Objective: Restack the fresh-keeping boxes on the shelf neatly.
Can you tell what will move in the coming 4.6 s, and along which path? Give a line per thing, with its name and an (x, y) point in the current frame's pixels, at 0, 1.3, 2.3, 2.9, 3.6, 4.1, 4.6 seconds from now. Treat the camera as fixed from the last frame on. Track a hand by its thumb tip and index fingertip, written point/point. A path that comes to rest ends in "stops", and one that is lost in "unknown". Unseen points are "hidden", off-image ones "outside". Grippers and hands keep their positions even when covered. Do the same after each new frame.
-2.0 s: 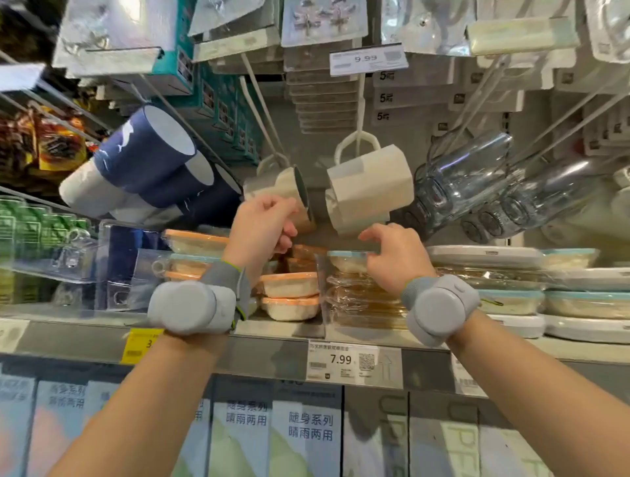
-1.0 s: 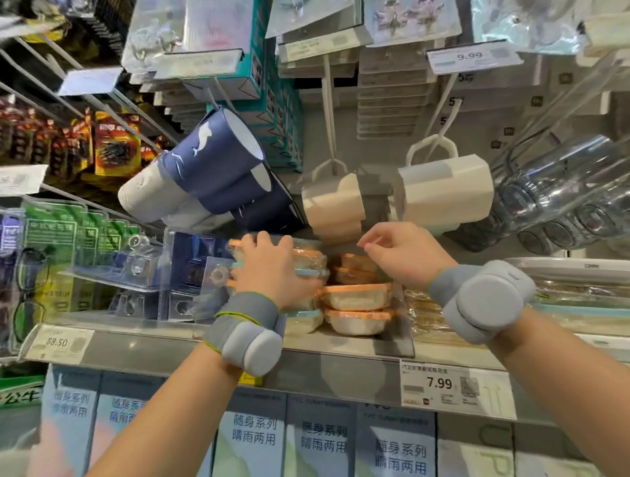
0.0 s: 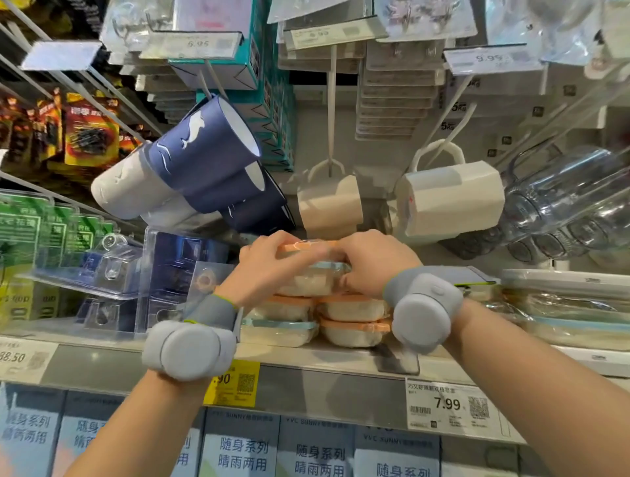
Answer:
orange-lidded box: (310, 250) (342, 282) stops
blue-lidded box: (310, 278) (342, 260) (357, 241) (359, 253) (375, 224) (360, 212) (354, 226)
orange-lidded box: (282, 308) (288, 307) (305, 261) (324, 198) (351, 256) (359, 256) (342, 262)
left hand: (330, 248)/(311, 250) (290, 315)/(286, 306) (289, 254)/(305, 243) (278, 208)/(297, 199) (320, 264)/(333, 262) (347, 253)/(339, 239) (370, 297)/(343, 276)
right hand: (336, 281)/(331, 266) (355, 254)/(355, 250) (369, 239)/(363, 235) (368, 249)/(365, 249) (387, 221)/(387, 208) (383, 201)/(372, 198) (375, 216)/(364, 215)

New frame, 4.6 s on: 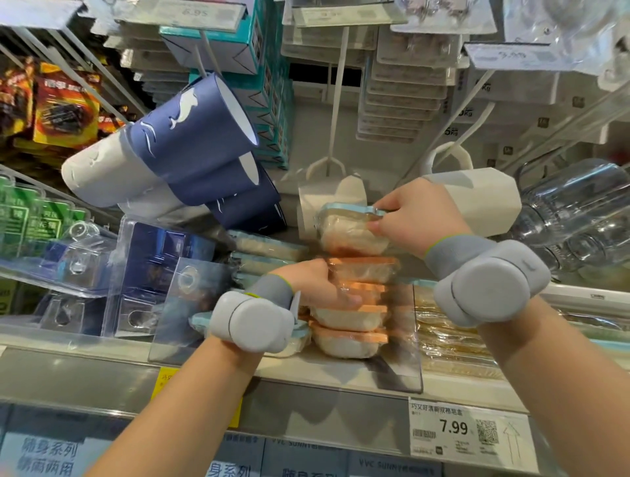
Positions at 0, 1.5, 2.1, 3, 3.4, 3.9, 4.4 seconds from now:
blue-lidded box: (352, 228) (277, 233) (251, 314) stops
blue-lidded box: hidden (474, 302) (474, 302) (474, 302) (478, 290) (441, 251) (302, 215)
left hand: (368, 305)/(338, 281) (235, 242)/(242, 222) (225, 293)/(245, 295) (310, 261)/(323, 244) (383, 259)/(361, 266) (381, 267)/(377, 193) (298, 239)/(276, 209)
right hand: (379, 218)/(366, 217) (296, 265)/(325, 196) (329, 281)/(337, 262) (431, 273)/(417, 261) (456, 281)/(453, 281) (423, 248)/(408, 246) (322, 219)/(309, 195)

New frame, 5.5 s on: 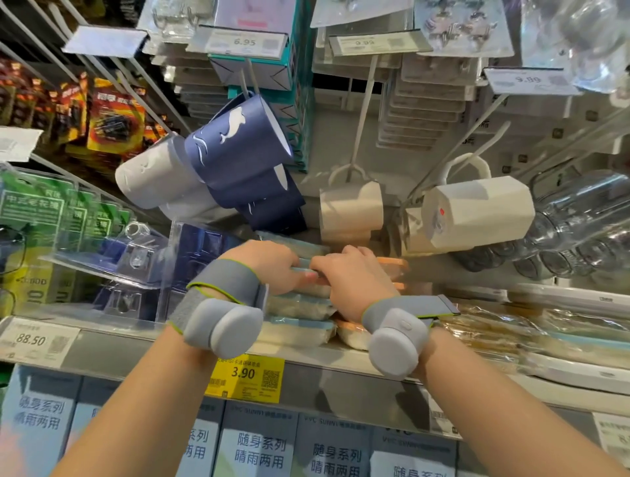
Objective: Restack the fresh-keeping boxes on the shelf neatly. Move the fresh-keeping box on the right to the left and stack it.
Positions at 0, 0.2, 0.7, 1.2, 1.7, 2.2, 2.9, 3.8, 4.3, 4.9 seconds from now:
blue-lidded box: (307, 275) (307, 281) (296, 280) (286, 280) stops
clear amber box: hidden hidden hidden hidden hidden (586, 323) (580, 312) (485, 303) (480, 300) (480, 300)
flat white box: (571, 297) (571, 297) (571, 297) (571, 297) (537, 292) (530, 290) (554, 293) (624, 314) (566, 304) (557, 290)
left hand: (320, 271)/(297, 270) (327, 276)/(295, 279) (375, 248)/(369, 252) (477, 251)/(460, 269) (487, 285)/(460, 291) (559, 337)/(525, 306) (539, 294)/(532, 285) (446, 283)/(449, 285) (451, 283)/(448, 283) (448, 285)/(444, 280)
right hand: (328, 270)/(314, 278) (332, 272)/(319, 280) (386, 252)/(368, 243) (546, 295)/(545, 292) (562, 302)/(560, 293) (583, 303)/(584, 296) (600, 292)/(600, 293) (507, 291)/(494, 294) (537, 321)/(534, 292) (551, 290)/(531, 278)

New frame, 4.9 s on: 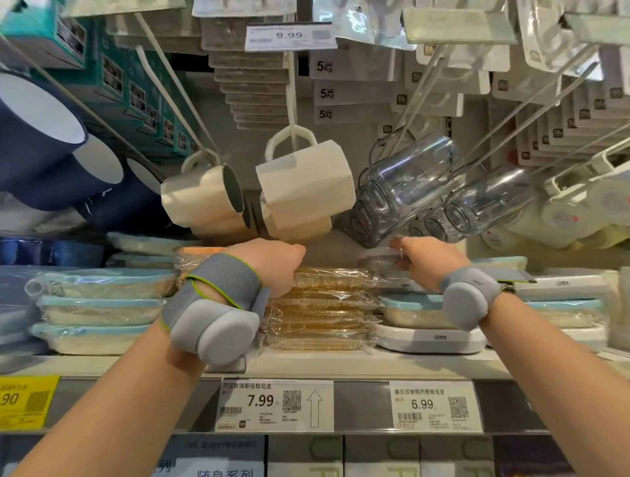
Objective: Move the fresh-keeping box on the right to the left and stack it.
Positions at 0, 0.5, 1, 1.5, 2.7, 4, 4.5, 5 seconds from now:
flat white box: (394, 260) (397, 268) (401, 270) (433, 271) stops
blue-lidded box: (500, 265) (500, 265) (500, 265) (471, 268) (373, 242) (150, 262) (109, 259) (109, 259)
left hand: (286, 267)/(291, 263) (289, 269)/(288, 265) (291, 277)/(294, 268) (373, 272)/(347, 257) (359, 253)/(359, 229) (59, 253)/(88, 248) (149, 224)/(182, 225) (385, 280)/(393, 276)
right hand: (405, 259)/(393, 250) (410, 278)/(382, 252) (410, 279)/(389, 249) (483, 260)/(476, 260) (395, 229)/(383, 222) (147, 261)/(130, 246) (227, 240)/(217, 234) (428, 309)/(423, 300)

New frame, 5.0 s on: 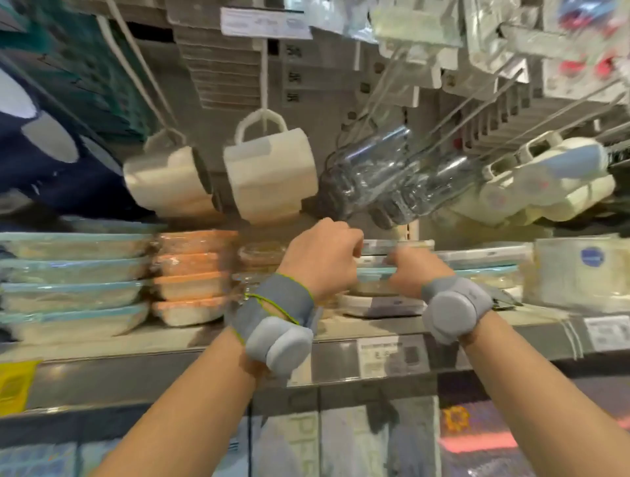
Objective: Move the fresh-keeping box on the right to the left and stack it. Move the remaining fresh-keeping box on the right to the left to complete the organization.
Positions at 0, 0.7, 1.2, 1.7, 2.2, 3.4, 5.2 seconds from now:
blue-lidded box: (376, 280) (390, 260) (319, 207) (89, 193) (89, 224) (78, 222) (78, 222)
flat white box: (477, 257) (477, 257) hidden hidden hidden (463, 257) (425, 245)
left hand: (348, 255)/(355, 251) (382, 255)/(366, 251) (291, 206)/(282, 190) (36, 186)/(50, 175) (20, 239)/(45, 212) (462, 272)/(430, 242) (424, 256)/(404, 253)
right hand: (385, 279)/(381, 272) (412, 251)/(402, 255) (333, 191)/(327, 183) (102, 183)/(120, 182) (118, 233)/(103, 205) (494, 261)/(479, 247) (430, 244)/(423, 245)

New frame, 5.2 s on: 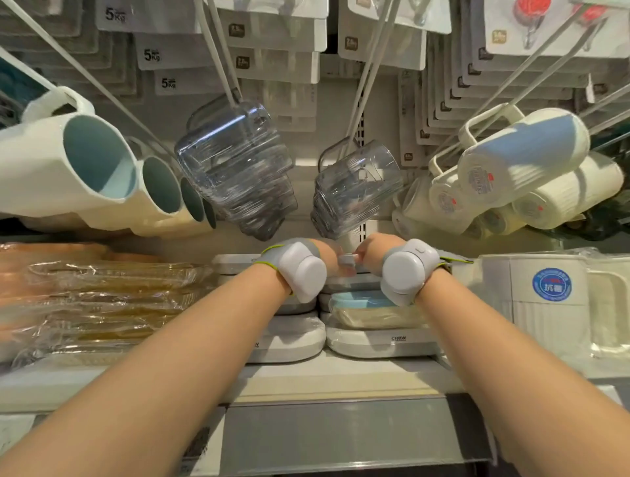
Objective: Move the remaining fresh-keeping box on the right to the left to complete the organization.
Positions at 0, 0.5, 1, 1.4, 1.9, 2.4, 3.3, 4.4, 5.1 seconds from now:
blue-lidded box: (376, 310) (380, 306) (340, 281) (122, 235) outside outside outside outside outside
left hand: (350, 274)/(334, 269) (386, 321)/(373, 289) (335, 296)/(338, 253) (124, 244)/(139, 224) outside outside outside outside (160, 302)/(164, 258)
right hand: (358, 258)/(357, 259) (375, 279)/(390, 263) (331, 237)/(356, 218) (145, 165)/(187, 222) outside outside outside (41, 241)/(72, 242) (209, 341)/(229, 307)

